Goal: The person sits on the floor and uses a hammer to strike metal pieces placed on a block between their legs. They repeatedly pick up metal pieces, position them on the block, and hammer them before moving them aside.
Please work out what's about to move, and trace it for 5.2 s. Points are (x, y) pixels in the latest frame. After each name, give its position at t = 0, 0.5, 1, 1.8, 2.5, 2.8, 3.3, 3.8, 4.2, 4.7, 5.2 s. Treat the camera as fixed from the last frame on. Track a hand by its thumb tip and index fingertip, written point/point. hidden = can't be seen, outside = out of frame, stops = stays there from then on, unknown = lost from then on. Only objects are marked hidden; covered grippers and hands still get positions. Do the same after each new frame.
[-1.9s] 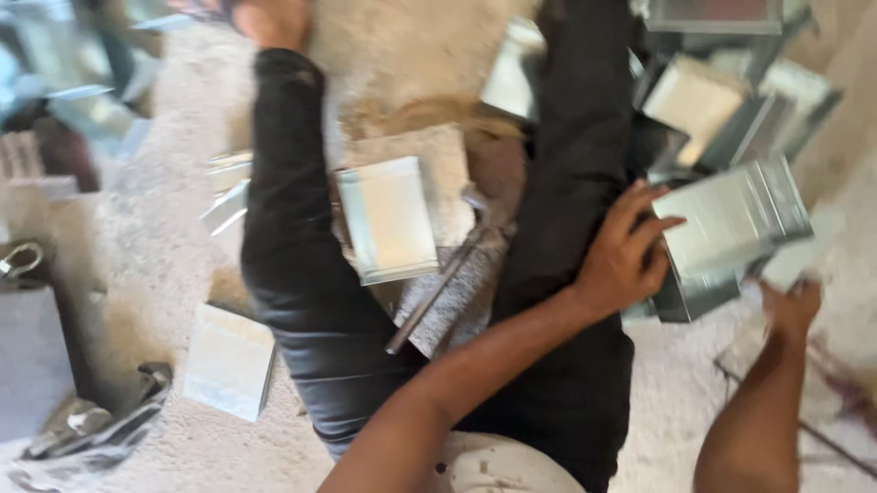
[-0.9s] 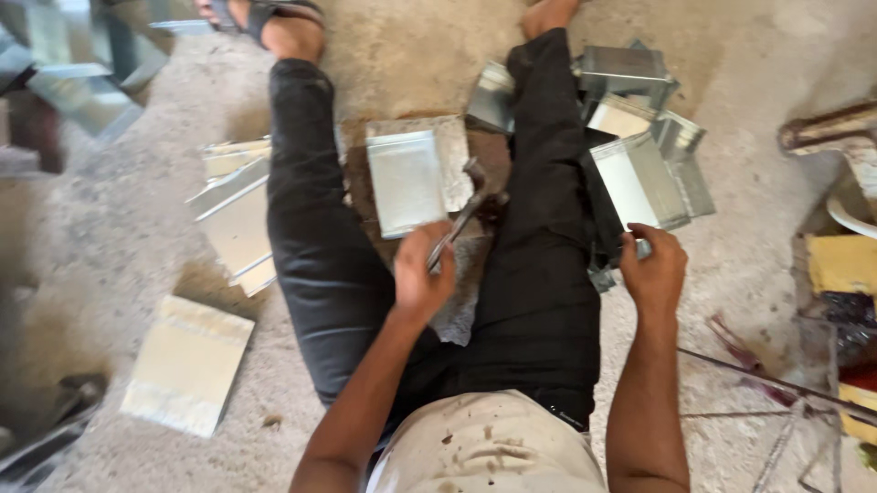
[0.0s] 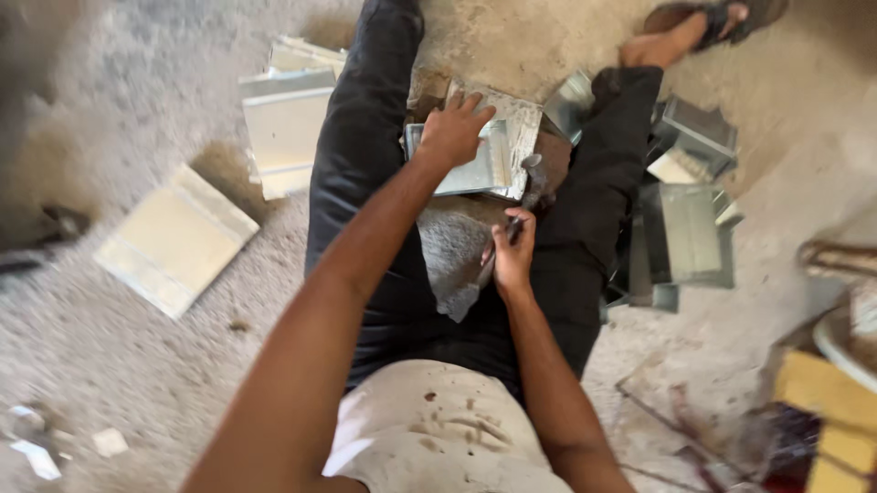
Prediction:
ball-peen hammer: (519, 216) (526, 200) (543, 185) (548, 177) (635, 182) (616, 181) (571, 166) (559, 173) (535, 217) (537, 242) (529, 215)
folded sheet-metal tray: (459, 157) (470, 158) (479, 162) (475, 168) (471, 145) (465, 137) (467, 137) (465, 140) (473, 93) (459, 153) (471, 136)
left hand: (477, 141)/(492, 110) (487, 137)/(510, 123) (495, 130)/(521, 115) (488, 142)/(516, 128) (512, 127)/(512, 118) (502, 123)/(502, 122) (505, 121)/(503, 118) (504, 123)/(502, 122) (511, 122)/(501, 100) (508, 123)/(484, 144) (526, 92)/(501, 111)
right hand: (495, 226)/(510, 212) (512, 221)/(538, 189) (530, 209)/(549, 186) (540, 220)/(563, 177) (597, 228)/(656, 191) (603, 190)/(649, 164) (560, 165)/(580, 140) (551, 169)/(568, 144) (529, 205)/(550, 194) (534, 235)/(551, 214) (521, 212)/(538, 193)

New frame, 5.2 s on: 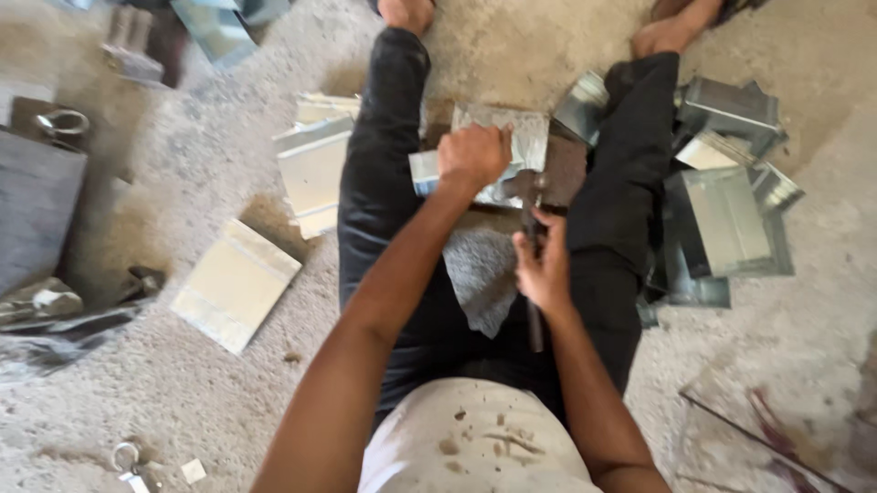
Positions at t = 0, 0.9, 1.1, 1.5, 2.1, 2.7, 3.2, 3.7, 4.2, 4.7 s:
ball-peen hammer: (530, 238) (530, 229) (519, 206) (543, 230) (534, 237) (537, 230) (536, 230) (553, 224) (553, 189) (563, 186)
folded sheet-metal tray: (463, 170) (519, 156) (539, 142) (443, 141) (464, 188) (470, 171) (454, 167) (466, 154) (457, 165) (461, 163)
left hand: (509, 124)/(490, 144) (473, 156)/(472, 145) (482, 134)/(496, 155) (495, 147)/(489, 140) (436, 174)/(435, 136) (445, 169)/(427, 117) (481, 151)/(492, 141) (491, 152)/(504, 135) (491, 148)/(488, 146) (492, 145)/(489, 144)
right hand: (517, 236)/(533, 217) (522, 236)/(534, 206) (516, 215)/(525, 192) (527, 228)/(544, 206) (526, 229)/(541, 207) (527, 223)/(541, 200) (529, 222)/(546, 203) (544, 218)/(560, 199) (552, 178)/(569, 153) (549, 179)/(561, 153)

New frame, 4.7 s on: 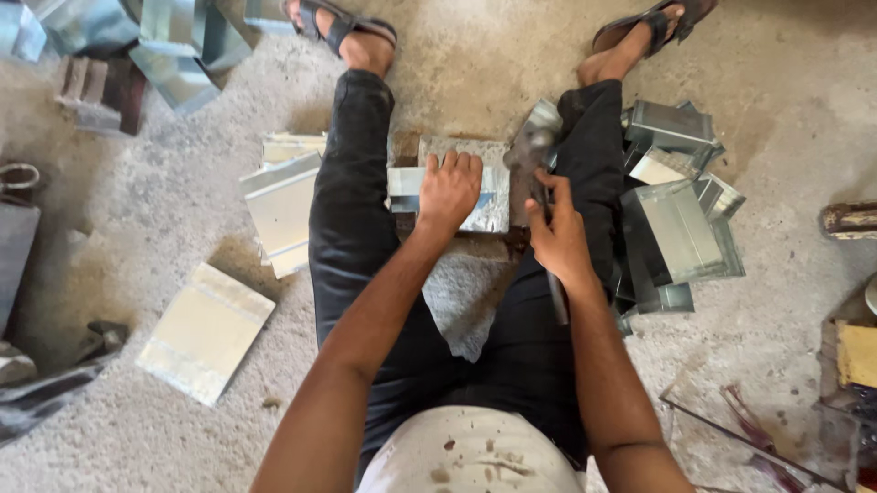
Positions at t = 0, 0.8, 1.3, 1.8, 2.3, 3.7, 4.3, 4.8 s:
ball-peen hammer: (541, 208) (519, 259) (578, 228) (604, 268) (588, 203) (505, 238) (523, 249) (505, 243)
folded sheet-metal tray: (441, 189) (439, 195) (441, 186) (450, 186) (448, 189) (507, 168) (426, 176) (431, 211)
left hand: (470, 171)/(468, 170) (482, 188)/(462, 191) (489, 172)/(471, 178) (490, 164)/(474, 180) (492, 161)/(475, 180) (462, 169)/(466, 172) (465, 191)/(460, 183) (398, 203)/(382, 169)
right hand: (528, 202)/(537, 177) (513, 250)/(525, 232) (563, 240)/(592, 216) (582, 283)/(629, 263) (574, 228)/(598, 194) (507, 252)/(526, 211) (517, 244)/(526, 235) (487, 243)/(504, 228)

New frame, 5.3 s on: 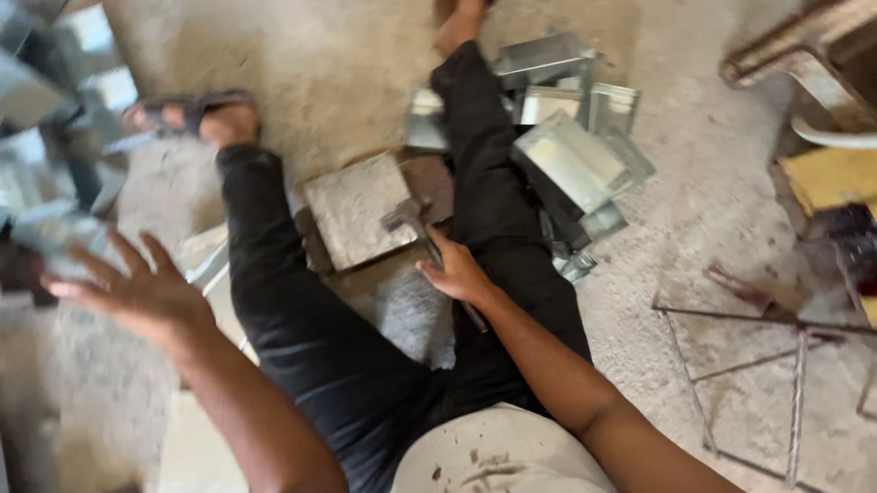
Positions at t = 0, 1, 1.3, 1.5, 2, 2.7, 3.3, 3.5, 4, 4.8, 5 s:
ball-peen hammer: (429, 249) (430, 225) (437, 228) (441, 231) (445, 223) (423, 226) (403, 215) (387, 228) (383, 211) (414, 223) (413, 228)
folded sheet-metal tray: (573, 162) (377, 191) (337, 196) (336, 193) (355, 201) (356, 157) (418, 170) (419, 167) (414, 161) stops
left hand: (65, 300)/(56, 273) (336, 239)/(318, 220) (390, 230)/(371, 218) (379, 236)/(370, 224) (341, 176)/(340, 143) (335, 198)/(310, 175) (383, 207)/(362, 187) stops
right hand: (416, 262)/(428, 222) (415, 225)/(405, 210) (435, 244)/(433, 210) (439, 247)/(432, 234) (436, 245)/(444, 202) (424, 260)/(431, 209) (412, 255)/(412, 219) (405, 261)/(393, 219) (400, 255)/(391, 213) (430, 256)/(423, 217) (429, 258)/(422, 219)

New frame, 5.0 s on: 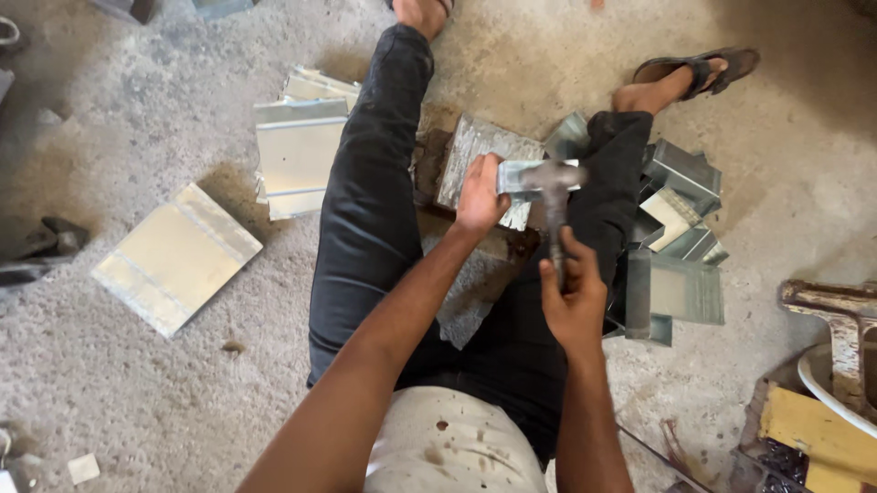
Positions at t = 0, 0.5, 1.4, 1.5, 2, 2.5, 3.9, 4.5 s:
ball-peen hammer: (555, 233) (560, 233) (573, 209) (590, 198) (595, 230) (534, 199) (576, 237) (527, 255)
folded sheet-metal tray: (537, 178) (535, 169) (478, 176) (475, 174) (492, 170) (539, 159) (477, 179) (480, 121)
left hand: (503, 191)/(502, 168) (498, 188)/(496, 161) (501, 162)/(503, 155) (500, 163)/(500, 158) (492, 170)/(499, 148) (498, 178)/(499, 154) (479, 151)/(492, 140) (449, 122)/(432, 114)
right hand: (547, 265)/(568, 232) (544, 265)/(567, 233) (563, 224)/(579, 194) (574, 223)/(592, 195) (581, 253)/(604, 221) (540, 229)/(559, 202) (563, 267)/(581, 239) (520, 269)/(535, 247)

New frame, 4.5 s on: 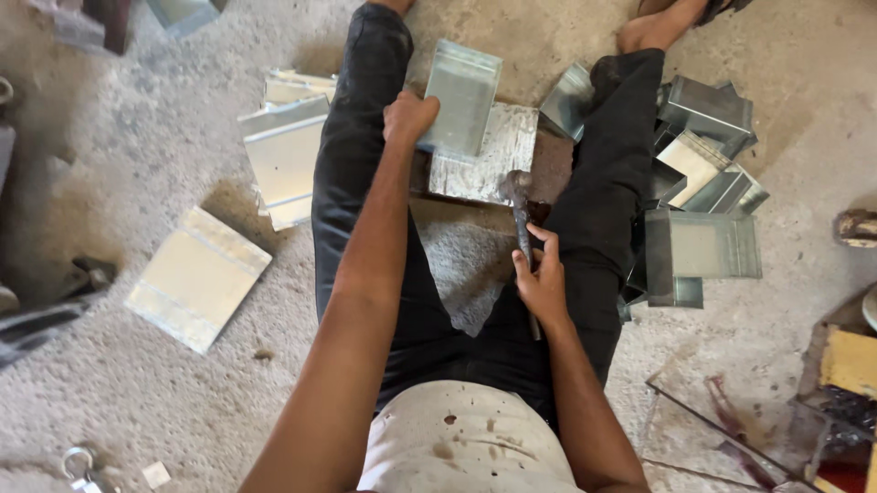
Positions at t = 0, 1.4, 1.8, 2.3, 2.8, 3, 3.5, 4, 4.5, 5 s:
ball-peen hammer: (522, 236) (506, 188) (512, 193) (493, 193) (500, 192) (510, 185) (553, 244) (553, 195) (534, 212) (632, 192)
folded sheet-metal tray: (460, 99) (489, 116) (493, 125) (513, 124) (512, 127) (508, 120) (460, 173) (445, 182) (452, 171) (445, 161)
left hand: (427, 106)/(411, 100) (451, 148)/(441, 111) (438, 158)/(478, 108) (450, 155)/(494, 115) (455, 155)/(494, 112) (475, 168)/(487, 117) (456, 145)/(472, 110) (463, 157)/(484, 123) (480, 140)/(492, 124) (486, 146)/(483, 143)
right hand: (516, 252)/(530, 226) (505, 203)/(514, 184) (507, 203)/(517, 186) (491, 206)/(498, 186) (504, 213)/(510, 194) (511, 204)/(520, 189) (550, 262)/(560, 242) (541, 218)/(559, 201) (529, 226)/(542, 210) (602, 232)/(634, 212)

